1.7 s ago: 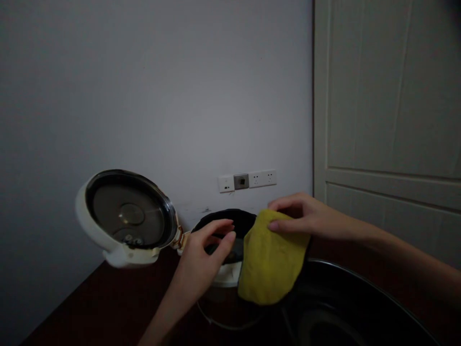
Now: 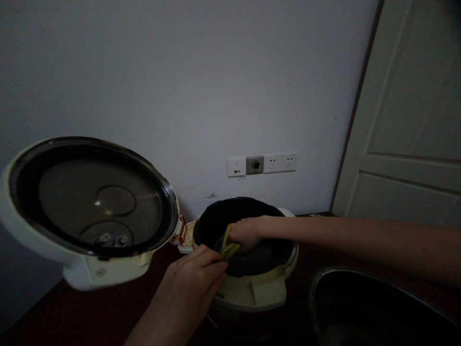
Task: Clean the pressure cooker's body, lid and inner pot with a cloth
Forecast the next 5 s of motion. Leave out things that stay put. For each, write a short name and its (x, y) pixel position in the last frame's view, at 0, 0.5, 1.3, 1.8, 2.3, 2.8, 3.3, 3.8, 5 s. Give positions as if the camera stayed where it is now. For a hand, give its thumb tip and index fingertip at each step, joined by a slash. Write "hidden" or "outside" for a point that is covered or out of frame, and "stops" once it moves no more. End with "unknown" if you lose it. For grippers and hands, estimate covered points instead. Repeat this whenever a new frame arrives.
yellow cloth: (229, 245) (222, 241) (240, 239) (233, 242) (226, 245) (219, 248) (240, 236) hidden hidden
left hand: (216, 270)/(229, 271) (219, 265)/(229, 272) (217, 268)/(228, 268) (217, 267)/(227, 268) (217, 265)/(230, 271) (218, 266)/(228, 270) (215, 267)/(226, 272) (215, 270)/(226, 270) (207, 274)/(228, 266)
right hand: (239, 248)/(234, 243) (234, 258)/(222, 264) (257, 239)/(249, 244) (260, 267)/(259, 280) (230, 261)/(229, 268) (226, 241)/(218, 248) (255, 233)/(245, 241) (262, 262)/(263, 272) unknown

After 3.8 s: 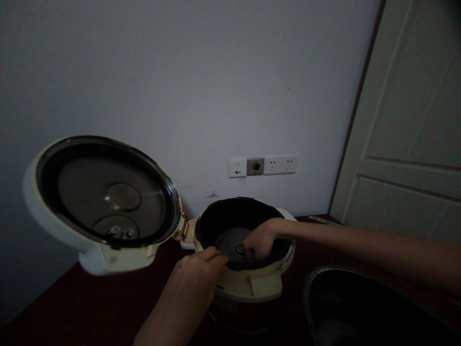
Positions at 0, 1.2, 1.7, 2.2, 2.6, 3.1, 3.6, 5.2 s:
yellow cloth: hidden hidden (249, 247) (232, 236) (218, 228) (226, 234) (224, 234) (215, 240)
left hand: (216, 264)/(226, 265) (208, 267)/(229, 262) (213, 261)/(227, 265) (212, 262)/(228, 265) (214, 273)/(226, 260) (209, 295)/(223, 264) (217, 309)/(223, 263) (220, 311)/(223, 263)

